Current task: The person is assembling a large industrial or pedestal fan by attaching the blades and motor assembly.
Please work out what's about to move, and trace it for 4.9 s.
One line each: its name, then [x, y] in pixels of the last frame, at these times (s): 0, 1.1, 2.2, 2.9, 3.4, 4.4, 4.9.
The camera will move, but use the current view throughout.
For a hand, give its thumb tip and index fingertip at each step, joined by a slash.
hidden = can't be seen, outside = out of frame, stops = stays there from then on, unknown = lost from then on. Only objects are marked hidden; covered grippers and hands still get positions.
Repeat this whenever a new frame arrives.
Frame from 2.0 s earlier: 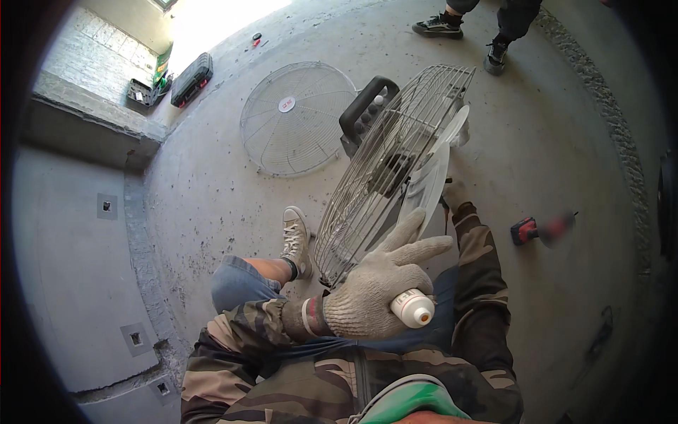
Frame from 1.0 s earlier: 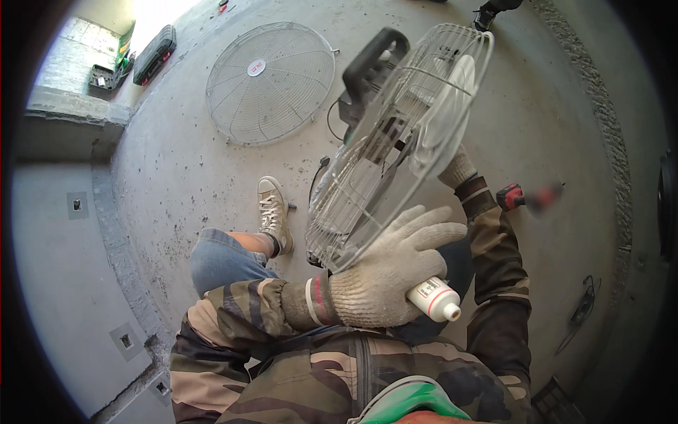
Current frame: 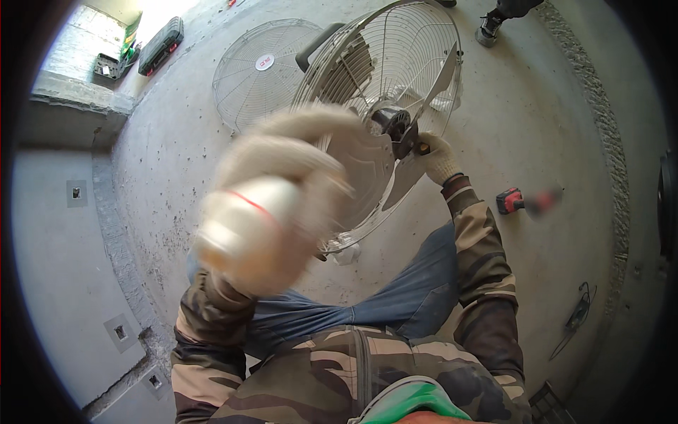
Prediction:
metal floor fan with blades and rear cage: [383, 123] [424, 132] [419, 137] [419, 137] [419, 137] [427, 142] [420, 133]
white tube with red label: [246, 223] [271, 222] [412, 243] [410, 249] [407, 249] [393, 263] [398, 250]
screwdriver with blue and orange handle: [423, 148] [426, 155] [490, 270] [486, 278] [484, 280] [491, 247] [482, 254]
left hand: [343, 188]/[336, 172] [334, 229]/[325, 219] [423, 266]/[405, 247] [415, 266]/[405, 258] [411, 267]/[401, 262] [398, 284]/[402, 259] [409, 270]/[405, 253]
right hand: [416, 150]/[413, 138] [418, 156]/[429, 142] [513, 286]/[511, 270] [508, 297]/[507, 278] [507, 299]/[504, 280] [509, 265]/[506, 252] [503, 271]/[500, 256]

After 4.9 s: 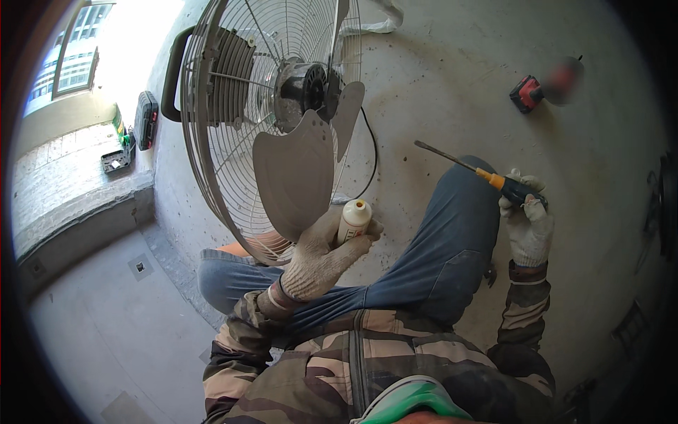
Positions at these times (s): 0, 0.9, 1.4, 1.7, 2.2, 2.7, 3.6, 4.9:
metal floor fan with blades and rear cage: [288, 93] [283, 104] [283, 104] [283, 104] [292, 92] [298, 100] [294, 102] [332, 106]
white tube with red label: [354, 220] [351, 104] [359, 90] [364, 102] [337, 126] [222, 141] [201, 123] [278, 107]
screwdriver with blue and orange handle: [496, 181] [506, 161] [525, 163] [507, 136] [464, 142] [435, 147] [397, 168] [370, 165]
left hand: [370, 241]/[371, 218] [349, 95]/[363, 89] [337, 85]/[361, 73] [353, 94]/[377, 89] [356, 150]/[362, 129] [232, 144]/[243, 126] [211, 126]/[219, 118] [277, 120]/[271, 118]
right hand: [530, 198]/[524, 176] [545, 190]/[540, 160] [568, 193]/[560, 165] [540, 133]/[541, 112] [384, 92]/[382, 89] [399, 103]/[394, 103] [358, 121]/[357, 129] [394, 92]/[386, 92]

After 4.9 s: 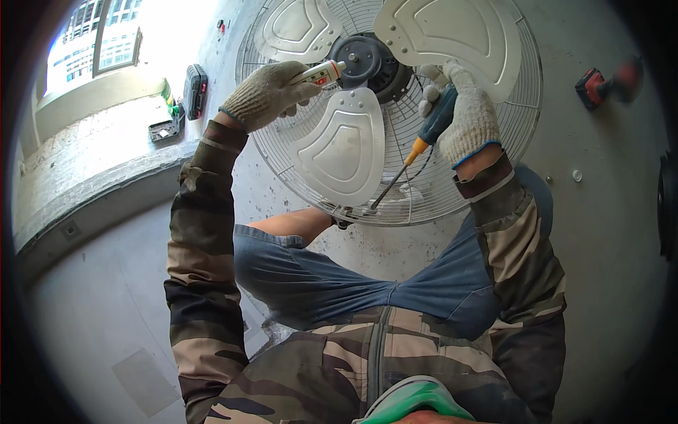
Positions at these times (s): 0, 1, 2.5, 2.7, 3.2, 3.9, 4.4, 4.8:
metal floor fan with blades and rear cage: [371, 70] [385, 68] [315, 78] [343, 76] [344, 86] [318, 91] [305, 96] [306, 93]
white tube with red label: [318, 75] [319, 65] [289, 111] [315, 152] [274, 149] [290, 93] [326, 70] [330, 57]
screwdriver with blue and orange handle: [420, 146] [413, 150] [517, 155] [526, 124] hidden hidden hidden hidden
left hand: [316, 88]/[312, 87] [315, 75]/[310, 77] [318, 124]/[321, 105] [341, 159]/[344, 153] [297, 148]/[296, 140] [309, 98]/[312, 88] [339, 79]/[341, 66] [336, 71]/[341, 65]
right hand: [449, 63]/[441, 64] [444, 67]/[436, 67] [498, 53]/[492, 46] [488, 37]/[504, 28] [465, 94]/[480, 92] [476, 125]/[484, 120] [502, 127]/[518, 115] [516, 133]/[530, 112]

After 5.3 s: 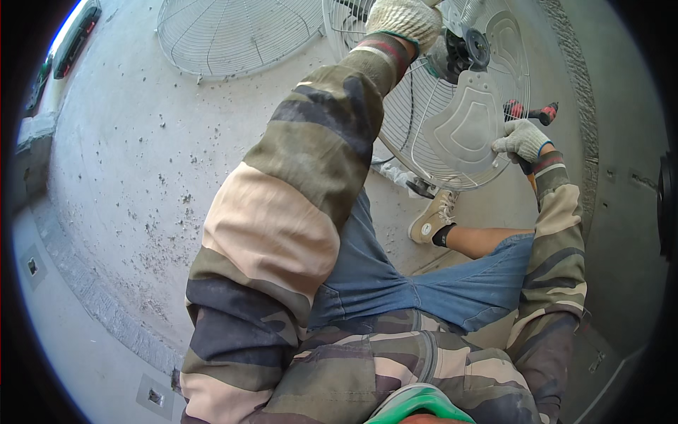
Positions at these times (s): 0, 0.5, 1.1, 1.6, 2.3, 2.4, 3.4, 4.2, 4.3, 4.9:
white tube with red label: [433, 10] [448, 4] [435, 4] outside outside outside [424, 9] [429, 14] stops
screwdriver with blue and orange handle: [529, 173] hidden hidden [525, 173] [513, 173] [516, 171] [576, 138] [525, 97] [521, 102] [517, 104]
left hand: [431, 3]/[430, 2] [438, 36]/[434, 27] [432, 18]/[430, 16] outside outside [426, 7]/[425, 1] [430, 28]/[419, 18] [430, 38]/[424, 31] stops
right hand: [495, 148]/[501, 146] [510, 137]/[514, 124] [508, 136]/[512, 113] [494, 140]/[499, 131] [480, 142]/[489, 137] [488, 139]/[494, 130] [597, 150]/[596, 148] [544, 123]/[544, 119] [541, 126]/[540, 121] [537, 127]/[536, 123]

